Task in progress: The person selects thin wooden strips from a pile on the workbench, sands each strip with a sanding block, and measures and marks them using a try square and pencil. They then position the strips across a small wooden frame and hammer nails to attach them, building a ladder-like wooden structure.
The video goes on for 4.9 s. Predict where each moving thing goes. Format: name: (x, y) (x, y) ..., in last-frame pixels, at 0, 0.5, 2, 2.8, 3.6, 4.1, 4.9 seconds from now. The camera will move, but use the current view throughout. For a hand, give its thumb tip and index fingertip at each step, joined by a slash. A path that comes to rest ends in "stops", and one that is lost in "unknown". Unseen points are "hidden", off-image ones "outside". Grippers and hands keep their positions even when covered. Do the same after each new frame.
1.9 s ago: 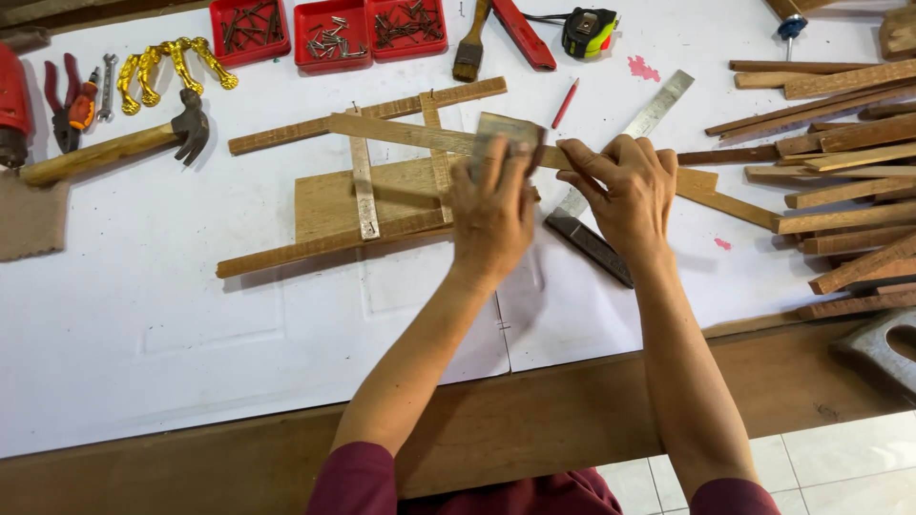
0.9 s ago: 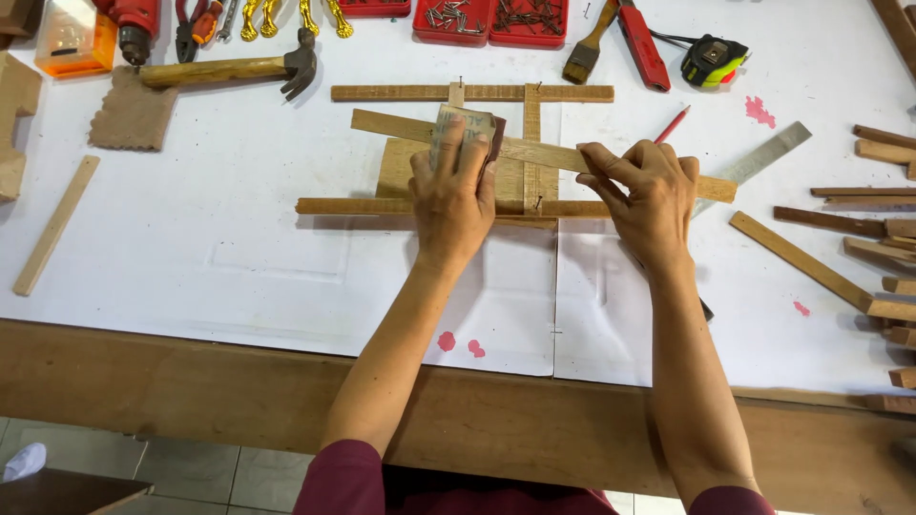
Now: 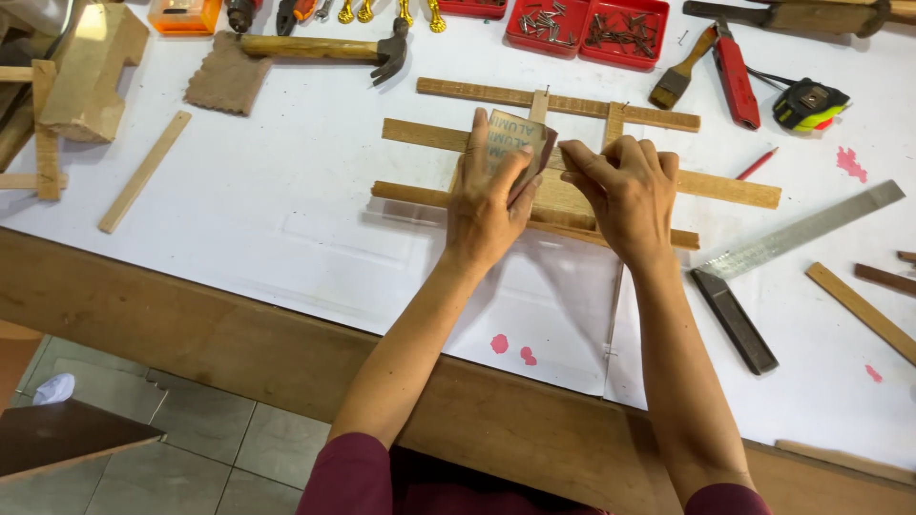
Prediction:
long thin wooden strip: (581, 163) (543, 158) (413, 154) (347, 162) (359, 170) (366, 172) (424, 162)
folded sandpaper: (517, 147) (424, 147) (288, 173) (247, 195) (225, 192) (269, 181) (248, 175)
left hand: (541, 180)/(528, 154) (447, 169)/(438, 146) (320, 188)/(303, 178) (286, 215)/(263, 199) (262, 207)/(241, 195) (310, 206)/(284, 184) (282, 190)/(260, 178)
right hand: (566, 172)/(566, 146) (516, 167)/(516, 143) (346, 179)/(327, 158) (291, 194)/(270, 175) (294, 188)/(299, 183) (301, 185)/(308, 181) (352, 172)/(363, 170)

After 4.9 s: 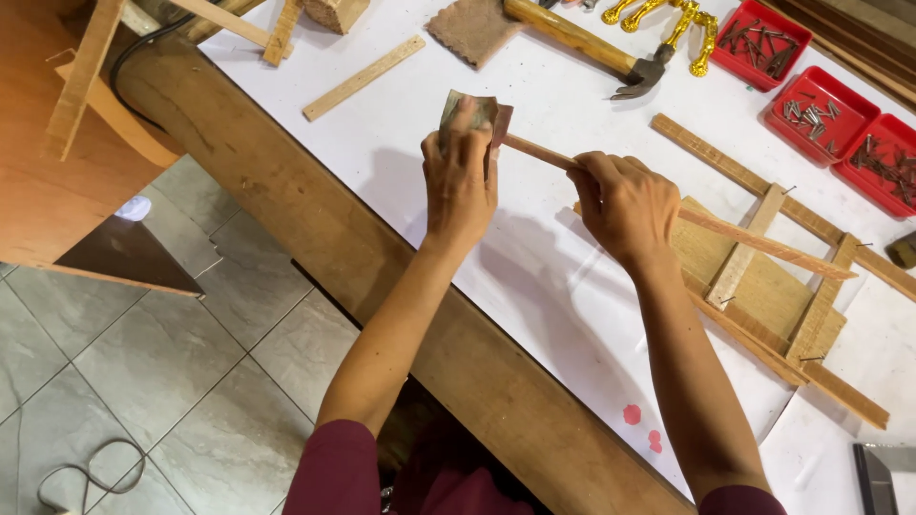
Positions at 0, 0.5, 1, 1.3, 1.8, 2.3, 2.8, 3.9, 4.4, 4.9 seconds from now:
long thin wooden strip: (651, 199) (680, 206) (724, 207) (746, 229) (780, 254) (826, 282) (869, 312) (904, 338) outside outside
folded sandpaper: (477, 122) (588, 146) (620, 135) (656, 145) (748, 210) (773, 267) (795, 298) (906, 375) outside outside
left hand: (494, 150)/(488, 131) (592, 189)/(596, 163) (623, 174)/(630, 137) (648, 183)/(658, 154) (723, 252)/(746, 223) (733, 232)/(789, 214) (778, 260)/(790, 253) (887, 326)/(896, 335) outside outside
right hand: (574, 170)/(582, 174) (615, 174)/(622, 178) (700, 201)/(715, 207) (725, 220)/(740, 231) (759, 246)/(810, 217) (814, 284)/(825, 256) (798, 300)/(833, 267) (901, 377)/outside outside outside

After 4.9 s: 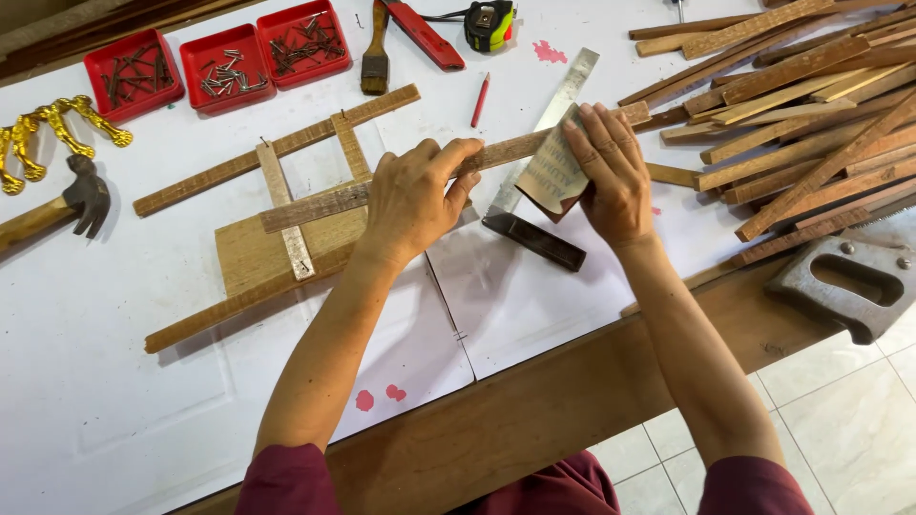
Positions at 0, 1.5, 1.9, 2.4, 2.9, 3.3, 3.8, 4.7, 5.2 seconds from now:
long thin wooden strip: (455, 164) (542, 158) (540, 163) (517, 162) (468, 143) (439, 161) (378, 177) (322, 211) (296, 222)
folded sandpaper: (561, 164) (625, 165) (580, 175) (567, 172) (492, 149) (382, 158) (367, 176) (222, 235) (211, 248)
left hand: (477, 177)/(477, 146) (555, 161)/(547, 155) (545, 162)/(546, 158) (546, 181)/(556, 119) (501, 183)/(475, 128) (401, 182)/(377, 143) (393, 197)/(364, 160) (258, 242)/(221, 224) (246, 254)/(209, 241)
right hand: (573, 156)/(568, 122) (643, 152)/(646, 126) (593, 165)/(591, 133) (571, 168)/(600, 102) (522, 150)/(603, 86) (466, 165)/(484, 112) (406, 179)/(405, 168) (354, 209)/(321, 206) (305, 232)/(286, 211)

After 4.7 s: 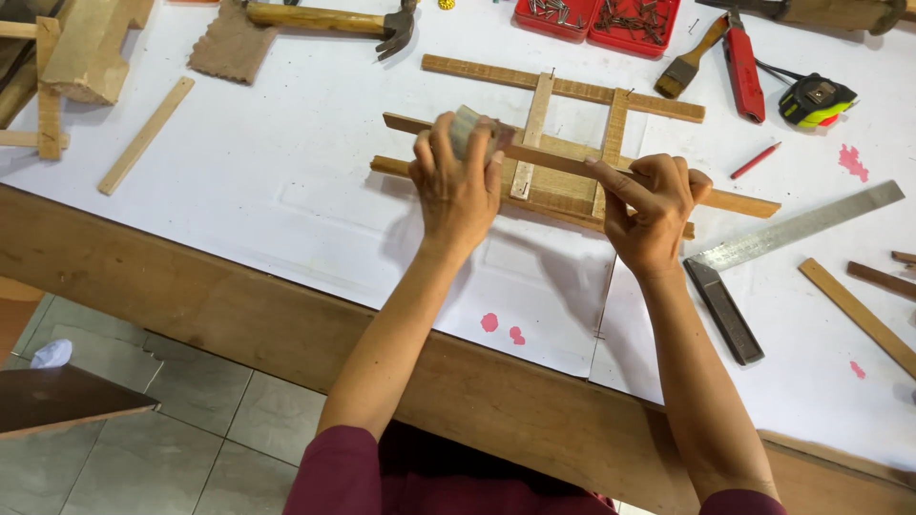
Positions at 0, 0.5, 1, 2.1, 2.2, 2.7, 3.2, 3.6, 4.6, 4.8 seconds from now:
long thin wooden strip: (581, 166) (554, 162) (504, 147) (458, 164) (462, 168) (456, 170) (412, 170) (379, 174) (324, 164) (297, 155)
folded sandpaper: (481, 136) (465, 142) (490, 146) (440, 154) (421, 154) (362, 151) (385, 168) (362, 171) (251, 198) (234, 205)
left hand: (499, 159)/(490, 127) (483, 162)/(470, 135) (498, 184)/(495, 134) (457, 186)/(445, 146) (441, 185)/(423, 145) (388, 172)/(363, 144) (413, 194)/(388, 156) (376, 197)/(347, 162) (280, 209)/(237, 192) (269, 216)/(219, 199)
right hand: (605, 181)/(590, 161) (553, 174)/(558, 148) (527, 165)/(530, 144) (470, 172)/(478, 160) (476, 173)/(485, 165) (462, 172)/(477, 171) (421, 186)/(409, 160) (388, 183)/(375, 160) (347, 174)/(306, 165) (318, 162)/(279, 164)

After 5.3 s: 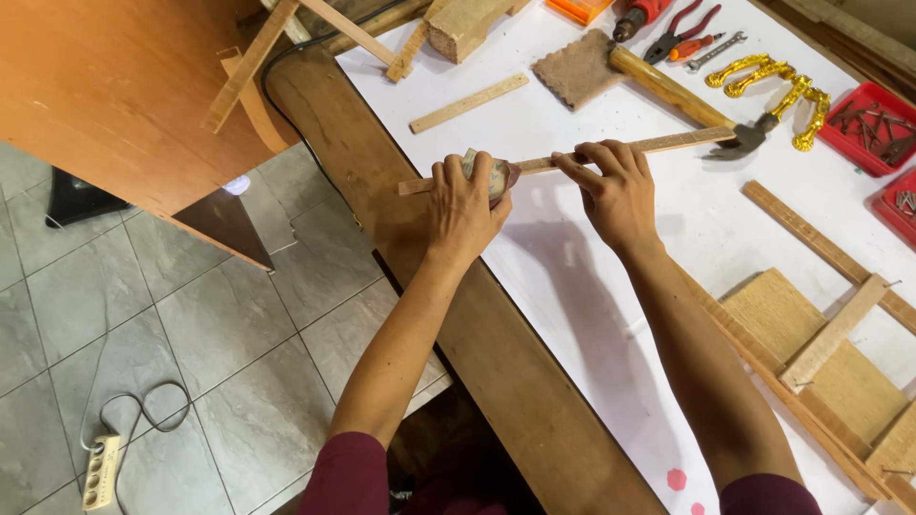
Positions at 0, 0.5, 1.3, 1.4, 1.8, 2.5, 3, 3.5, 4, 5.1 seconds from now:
long thin wooden strip: (567, 160) (498, 88) (462, 82) (462, 84) (469, 89) (454, 93) stops
folded sandpaper: (490, 176) (439, 119) (419, 99) (419, 99) (431, 96) (548, 136) (710, 216) outside outside outside
left hand: (506, 196)/(485, 167) (458, 137)/(431, 107) (438, 113)/(407, 79) (438, 112)/(407, 81) (448, 110)/(420, 83) (558, 158)/(551, 121) (711, 244)/(726, 208) (912, 401)/outside outside outside
right hand: (584, 174)/(555, 155) (526, 103)/(495, 83) (480, 93)/(462, 73) (480, 95)/(463, 75) (487, 98)/(473, 76) (569, 158)/(560, 109) (722, 248)/(732, 207) outside outside outside

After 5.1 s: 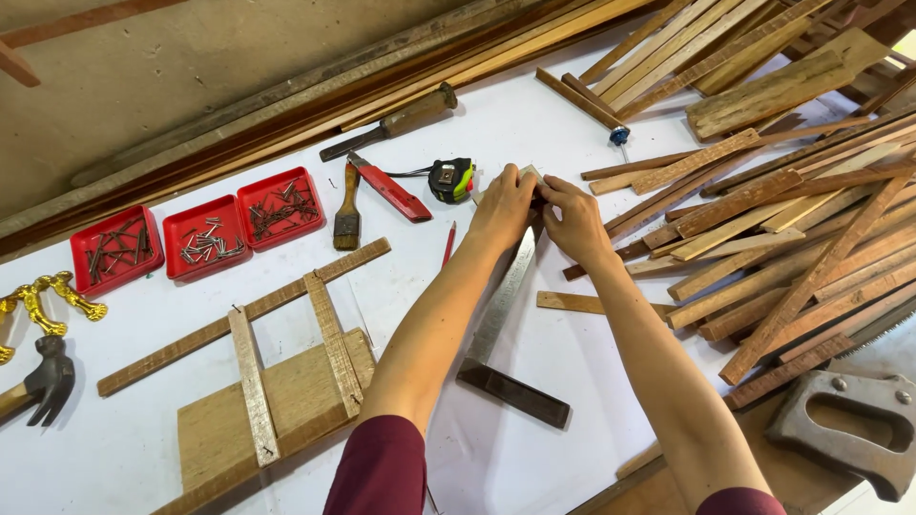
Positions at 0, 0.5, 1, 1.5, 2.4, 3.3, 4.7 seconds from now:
folded sandpaper: (527, 190) (511, 204) stops
left hand: (531, 211)/(529, 187) (518, 213)/(511, 186) (374, 283)/(368, 249) (250, 420)/(233, 393) (242, 447)/(227, 427) (370, 371)/(364, 348) (513, 330)/(502, 314)
right hand: (546, 205)/(537, 183) (522, 215)/(514, 187) (383, 291)/(362, 261) (256, 430)/(224, 405) (254, 456)/(222, 433) (378, 381)/(361, 356) (518, 332)/(499, 310)

